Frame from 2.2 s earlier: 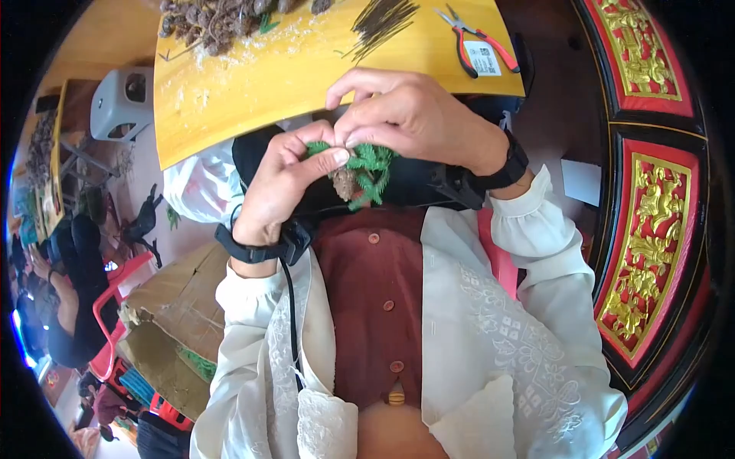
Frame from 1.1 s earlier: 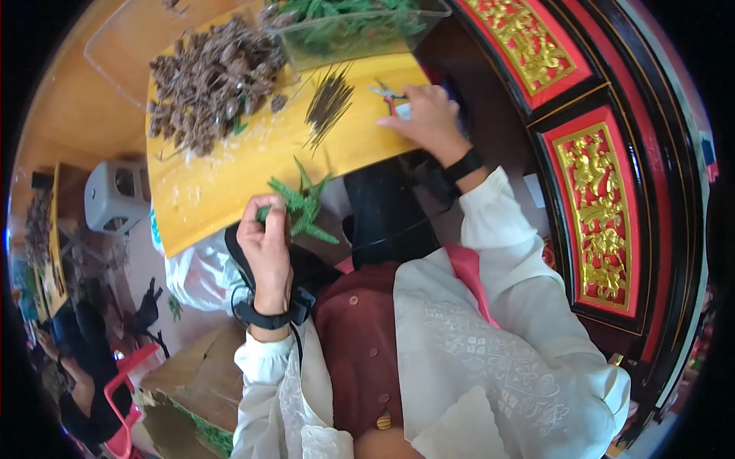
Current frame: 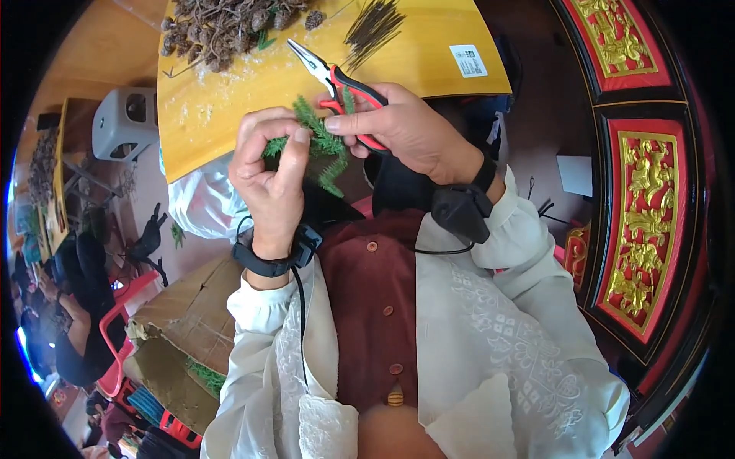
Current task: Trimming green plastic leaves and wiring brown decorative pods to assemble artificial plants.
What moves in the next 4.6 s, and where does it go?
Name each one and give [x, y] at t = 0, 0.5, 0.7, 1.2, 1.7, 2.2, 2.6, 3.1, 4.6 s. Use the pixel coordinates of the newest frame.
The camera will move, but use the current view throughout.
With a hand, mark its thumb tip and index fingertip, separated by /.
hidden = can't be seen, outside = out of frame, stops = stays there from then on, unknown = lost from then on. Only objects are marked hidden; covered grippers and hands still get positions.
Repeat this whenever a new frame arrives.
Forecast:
green plastic sprig with pine cone: [318, 142] [331, 152] [331, 148] [320, 169] [315, 189] [306, 198] [302, 198] [313, 155] [300, 175]
red and black needle-nose pliers: [341, 87] [348, 80] [348, 72] [359, 112] [359, 115] [356, 113] [359, 118] [359, 121] [353, 107]
left hand: [299, 129]/[299, 132] [310, 129]/[313, 133] [301, 120]/[303, 123] [292, 129]/[301, 130] [285, 137]/[303, 140] [284, 135]/[295, 146] [286, 132]/[291, 153] [295, 127]/[300, 125] [280, 126]/[291, 127]
right hand: [327, 127]/[322, 118] [334, 121]/[330, 106] [330, 114]/[322, 97] [375, 126]/[348, 95] [397, 125]/[343, 103] [396, 120]/[339, 103] [400, 125]/[343, 108] [379, 141]/[357, 119] [371, 122]/[347, 95]

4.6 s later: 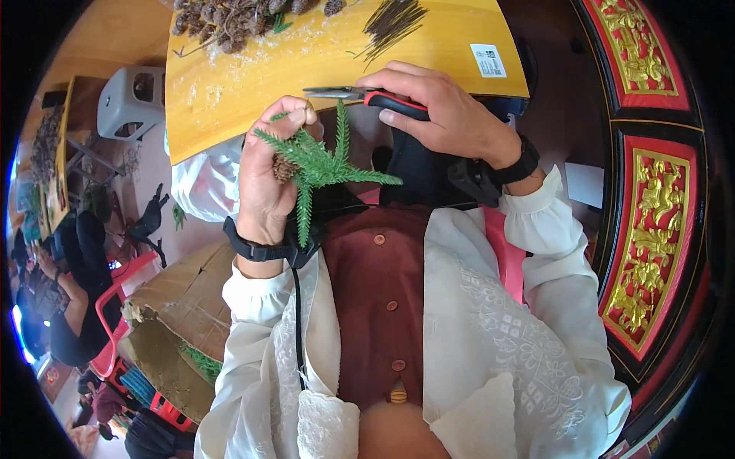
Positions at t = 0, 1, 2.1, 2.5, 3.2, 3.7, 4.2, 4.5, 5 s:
green plastic sprig with pine cone: [312, 164] [316, 168] [299, 140] [233, 145] [231, 141] [241, 132] [259, 149] [265, 137] [266, 141]
red and black needle-nose pliers: [372, 98] [373, 105] [463, 70] [464, 68] [450, 71] [431, 61] [302, 123] [300, 121] [302, 114]
left hand: [294, 111]/[306, 114] [302, 119]/[315, 114] [288, 110]/[291, 101] [211, 123]/[216, 120] [205, 133]/[208, 130] [214, 115]/[217, 116] [241, 135]/[239, 128] [246, 126]/[246, 120] [250, 125]/[250, 117]
right hand: [388, 115]/[366, 85] [388, 109]/[370, 92] [453, 80]/[455, 66] [457, 80]/[459, 64] [446, 85]/[449, 67] [426, 75]/[420, 54] [320, 138]/[310, 115] [316, 135]/[309, 118] [323, 121]/[317, 103]

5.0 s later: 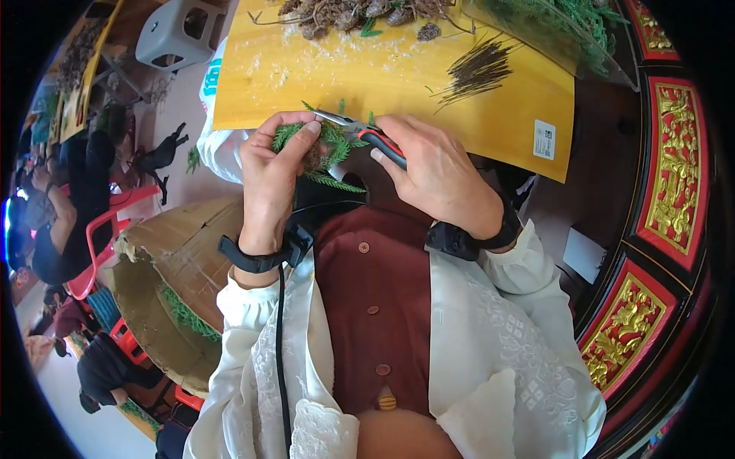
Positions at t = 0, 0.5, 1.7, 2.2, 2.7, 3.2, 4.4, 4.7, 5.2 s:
green plastic sprig with pine cone: [325, 149] [322, 149] [301, 135] [301, 142] [307, 142] [308, 140] [316, 145] [318, 159] [327, 151]
red and black needle-nose pliers: [367, 135] [364, 134] [345, 115] [342, 128] [346, 133] [346, 132] [356, 136] [367, 136] [368, 138]
left hand: [314, 127]/[315, 118] [312, 126]/[315, 117] [280, 123]/[273, 104] [284, 128]/[266, 102] [291, 125]/[267, 94] [291, 131]/[262, 91] [302, 136]/[307, 137] [297, 149]/[301, 143] [300, 153]/[314, 137]
right hand: [386, 150]/[385, 131] [379, 153]/[385, 135] [370, 139]/[357, 111] [369, 156]/[352, 129] [371, 171]/[361, 143] [374, 165]/[369, 141] [369, 162]/[376, 146] [385, 151]/[381, 131] [402, 158]/[392, 133]

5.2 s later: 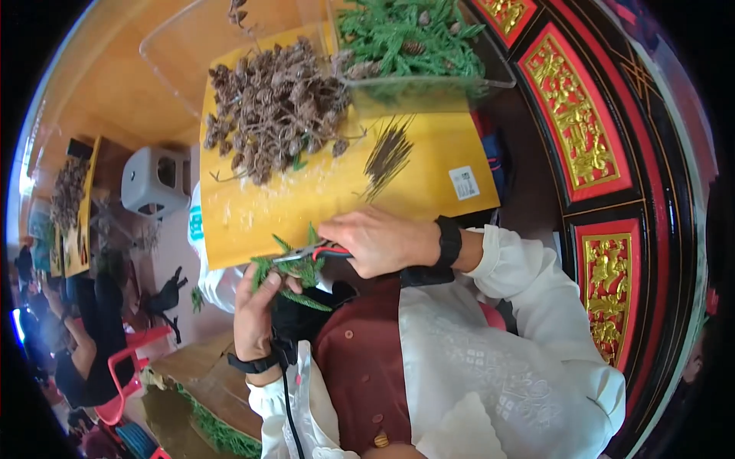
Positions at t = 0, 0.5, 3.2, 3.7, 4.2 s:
green plastic sprig with pine cone: [294, 269] [309, 137] hidden hidden hidden
red and black needle-nose pliers: [319, 250] [380, 142] [455, 165] stops
left hand: [275, 275]/[282, 261] [257, 282]/[245, 248] unknown
right hand: [348, 255]/[335, 240] [396, 163]/[388, 145] [437, 173]/[463, 145] [437, 173]/[463, 146] [444, 171]/[468, 144]

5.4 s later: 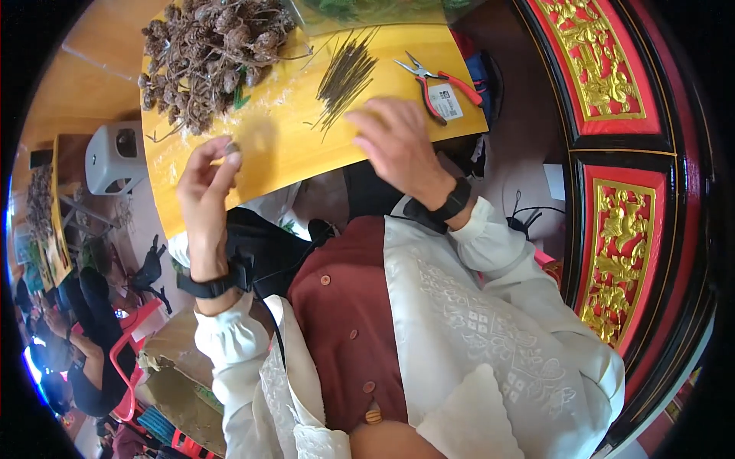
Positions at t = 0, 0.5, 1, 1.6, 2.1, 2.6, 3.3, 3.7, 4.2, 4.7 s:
small brown pine cone: [232, 150] [195, 215] [198, 214] [227, 203] [237, 200] [235, 202] [160, 245] [177, 229] [206, 217] [201, 223]
thin brown wire: hidden hidden [321, 144] [321, 144] [320, 146] [306, 100] [180, 233] [231, 126] hidden hidden
left hand: [240, 157]/[231, 140] [189, 215]/[185, 203] [193, 213]/[189, 201] [220, 203]/[218, 191] [231, 199]/[231, 186] [224, 202]/[225, 188] [151, 251]/[147, 238] [173, 231]/[168, 218] [213, 223]/[197, 204] [208, 231]/[194, 211]
right hand: [364, 137]/[359, 113] [330, 178]/[321, 154] [333, 175]/[325, 166] [348, 97]/[347, 95] [343, 127]/[335, 124] [333, 122]/[323, 119] [200, 228]/[191, 226] [256, 154]/[241, 141] [243, 197]/[238, 197] unknown

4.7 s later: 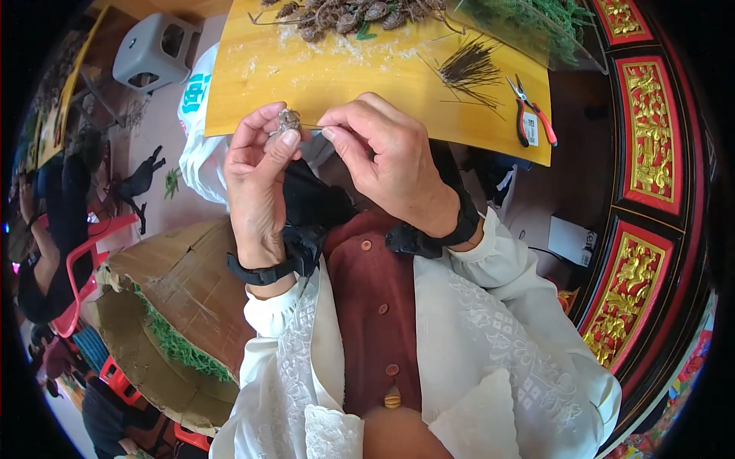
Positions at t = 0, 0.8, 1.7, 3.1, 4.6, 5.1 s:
small brown pine cone: [288, 122] [299, 122] [299, 125] [319, 140] [349, 155] [354, 136]
thin brown wire: hidden [319, 128] [323, 124] [341, 128] [348, 112] [369, 102]
left hand: [294, 134]/[279, 108] [293, 133]/[291, 106] [278, 128]/[291, 108] [294, 137]/[314, 118] [351, 137]/[349, 120] [352, 123]/[363, 132]

